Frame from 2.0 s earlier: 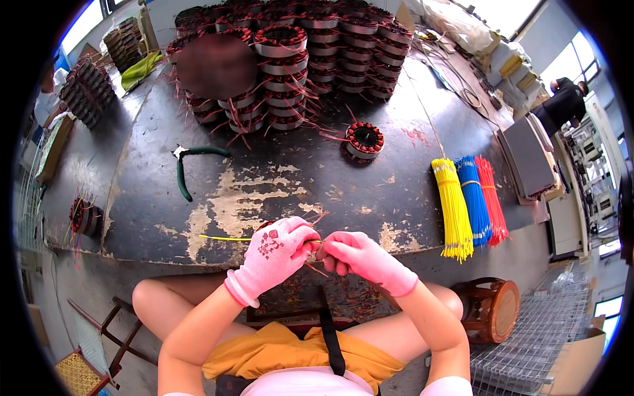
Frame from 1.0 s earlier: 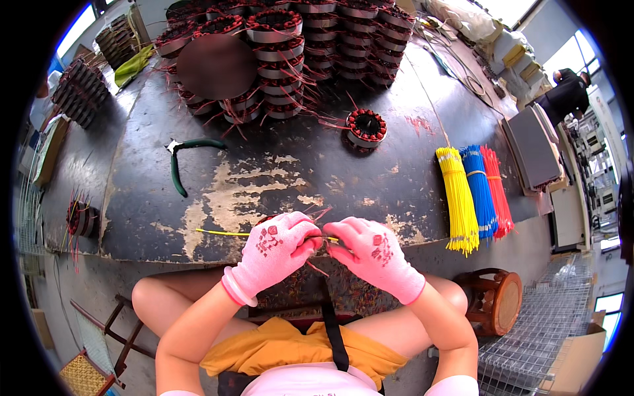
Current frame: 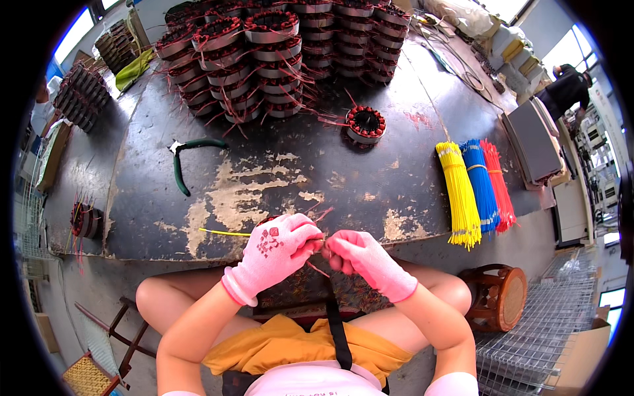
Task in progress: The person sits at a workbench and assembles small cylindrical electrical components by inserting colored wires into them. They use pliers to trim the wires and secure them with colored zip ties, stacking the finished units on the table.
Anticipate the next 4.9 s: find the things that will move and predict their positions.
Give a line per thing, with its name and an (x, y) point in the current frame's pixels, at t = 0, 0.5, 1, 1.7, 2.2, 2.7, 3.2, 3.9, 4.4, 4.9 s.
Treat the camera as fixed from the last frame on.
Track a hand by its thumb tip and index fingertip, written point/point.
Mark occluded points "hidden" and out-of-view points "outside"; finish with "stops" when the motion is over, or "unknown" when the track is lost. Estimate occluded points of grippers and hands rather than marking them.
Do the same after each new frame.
copper-wound motor stator: (269, 221) (269, 221) (269, 222) (270, 222) (279, 236) (290, 249) (287, 248) (288, 256) hidden hidden
yellow lead wire: (236, 234) (237, 234) (235, 234) (236, 234) (233, 234) (232, 226) (230, 232) (307, 243) (227, 233) (253, 194)
blue lead wire: hidden hidden hidden hidden hidden hidden hidden (299, 239) (229, 239) (250, 206)
left hand: (312, 244)/(315, 238) (313, 245)/(317, 239) (312, 245)/(317, 239) (311, 247)/(315, 240) (308, 246)/(312, 234) (299, 227)/(300, 215) (291, 221)/(291, 200) (289, 243)/(296, 224) (296, 220)/(299, 207) (326, 193)/(319, 189)
right hand: (329, 244)/(328, 251) (326, 237)/(324, 249) (331, 246)/(326, 255) (337, 243)/(343, 230) (313, 243)/(324, 240) (323, 240)/(335, 239) (482, 234)/(475, 245) (336, 230)/(337, 228) (306, 220)/(306, 216) (328, 192)/(325, 186)

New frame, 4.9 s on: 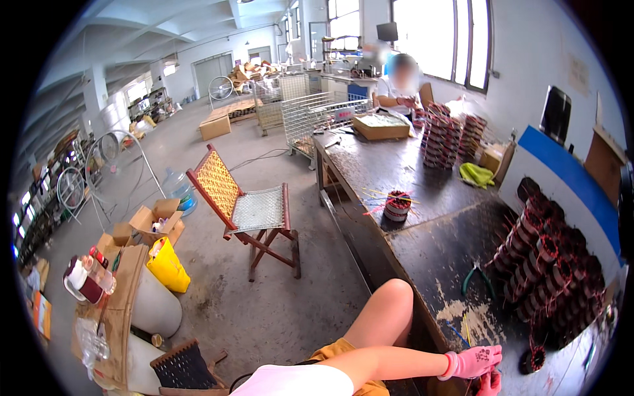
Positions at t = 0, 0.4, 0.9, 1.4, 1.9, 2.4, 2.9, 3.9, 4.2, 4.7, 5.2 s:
left hand: (490, 370)/(489, 365) (489, 374)/(489, 369) (479, 378)/(484, 372) (472, 379)/(480, 376) (470, 383)/(477, 379) (472, 385)/(476, 382) (468, 384)/(476, 382) stops
right hand: (487, 372)/(488, 368) (489, 373)/(489, 370) (479, 389)/(484, 387) (477, 388)/(481, 385) (479, 385)/(476, 386) (467, 395)/(486, 384) (471, 389)/(463, 390) (473, 392)/(463, 394) (474, 387)/(469, 388) (470, 395)/outside (467, 391)/(472, 392)

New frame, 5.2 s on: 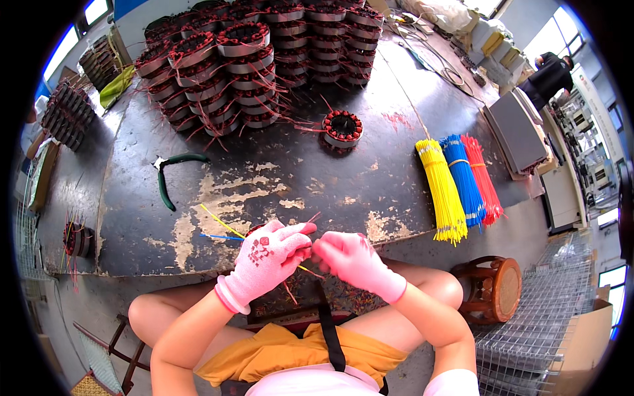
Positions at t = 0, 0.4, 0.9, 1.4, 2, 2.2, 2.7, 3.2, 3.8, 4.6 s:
copper-wound motor stator: (255, 232) (254, 232) (254, 232) (254, 232) hidden hidden hidden hidden (282, 257) (278, 253)
blue lead wire: (233, 238) (232, 239) (232, 238) (233, 239) (220, 239) (218, 242) (225, 243) (225, 241) hidden hidden
left hand: (299, 254)/(306, 244) (299, 254)/(305, 244) (299, 253)/(304, 244) (297, 253)/(303, 246) (289, 248)/(298, 235) (287, 233)/(295, 216) (292, 234)/(298, 216) (292, 231)/(297, 214) (290, 232)/(297, 216) (275, 238)/(283, 222)
right hand: (314, 256)/(321, 248) (318, 248)/(324, 242) (316, 252)/(319, 241) (320, 254)/(321, 245) (306, 244)/(310, 247) (303, 245)/(315, 252) (301, 332)/(316, 323) (281, 323)/(293, 328) (283, 339)/(287, 328) (490, 209)/(497, 212)

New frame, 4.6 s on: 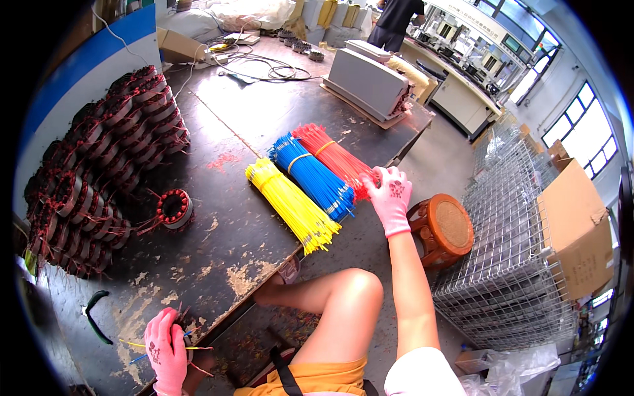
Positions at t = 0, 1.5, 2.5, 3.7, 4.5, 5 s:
copper-wound motor stator: (184, 342) hidden hidden hidden (160, 332) (159, 331)
yellow lead wire: (140, 345) (128, 360) (137, 346) (138, 336) stops
blue lead wire: hidden (131, 371) (140, 357) (138, 344) stops
red lead wire: hidden (136, 378) (162, 372) (153, 363) (156, 359) (156, 358)
left hand: (175, 331)/(172, 316) (204, 358)/(185, 338) (172, 322)/(163, 311) (191, 330)/(185, 322) (193, 333)/(189, 326) (192, 332)/(189, 327)
right hand: (366, 177)/(376, 174) (225, 354)/(214, 344) (184, 321)/(185, 315) (188, 313)/(190, 313) (209, 326)/(213, 329) (201, 317)/(206, 312)

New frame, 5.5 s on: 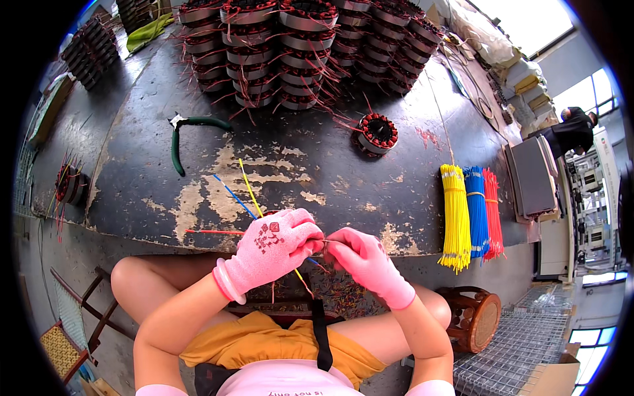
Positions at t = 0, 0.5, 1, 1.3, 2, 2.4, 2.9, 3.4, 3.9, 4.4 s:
copper-wound motor stator: (270, 215) (269, 213) (270, 215) hidden hidden hidden (267, 215) (274, 231) (281, 246) (273, 234)
yellow lead wire: (258, 206) (257, 206) (259, 208) (260, 206) (256, 206) (257, 206) (256, 207) (253, 205) (279, 250) (209, 184)
blue lead wire: (248, 209) (248, 208) (250, 211) (251, 210) (246, 208) (248, 208) (246, 209) (244, 209) (287, 250) (276, 233)
red lead wire: (232, 233) (231, 231) (233, 232) (232, 230) (231, 229) (231, 230) (231, 230) (212, 232) (304, 235) (289, 220)
left hand: (310, 244)/(315, 238) (309, 243)/(315, 237) (310, 245)/(315, 239) (308, 245)/(315, 239) (306, 243)/(313, 237) (308, 245)/(314, 237) (307, 240)/(311, 237) (298, 242)/(309, 223) (278, 271)/(297, 217) (282, 250)/(273, 191)
right hand: (329, 250)/(327, 248) (327, 236)/(332, 233) (329, 249)/(328, 241) (332, 238)/(329, 246) (325, 237)/(317, 250) (319, 250)/(325, 237) (322, 247)/(332, 239) (314, 227)/(316, 227) (331, 216)/(336, 219) (178, 157)/(225, 117)

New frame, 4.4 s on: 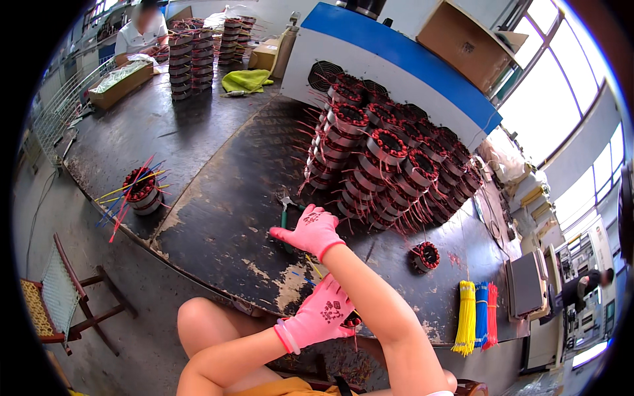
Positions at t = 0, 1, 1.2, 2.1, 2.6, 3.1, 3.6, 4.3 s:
copper-wound motor stator: (350, 317) (337, 288) (336, 286) (336, 289) stops
yellow lead wire: (316, 269) (341, 293) stops
blue lead wire: (359, 315) (345, 292) (344, 292) (346, 290) stops
red lead wire: (366, 309) (349, 286) (346, 287) (345, 286) (349, 284) (347, 284) (345, 278) (345, 277)
green-handled cutting pliers: (290, 210) (391, 324) (387, 322) (390, 317) (392, 322) (389, 315) (393, 320) (389, 315)
left hand: (353, 329)/(358, 287) (327, 312)/(351, 272) (324, 311)/(349, 272) (331, 314)/(345, 272) (333, 315)/(343, 274) (333, 314)/(342, 272) (342, 313)/(337, 267) (340, 315)/(338, 268)
right hand: (272, 230)/(316, 211) (389, 329)/(368, 331) (384, 328)/(364, 332) (388, 318)/(369, 323) (389, 325)/(369, 331) (388, 318)/(369, 323) (391, 324)/(371, 330) (386, 318)/(369, 324)

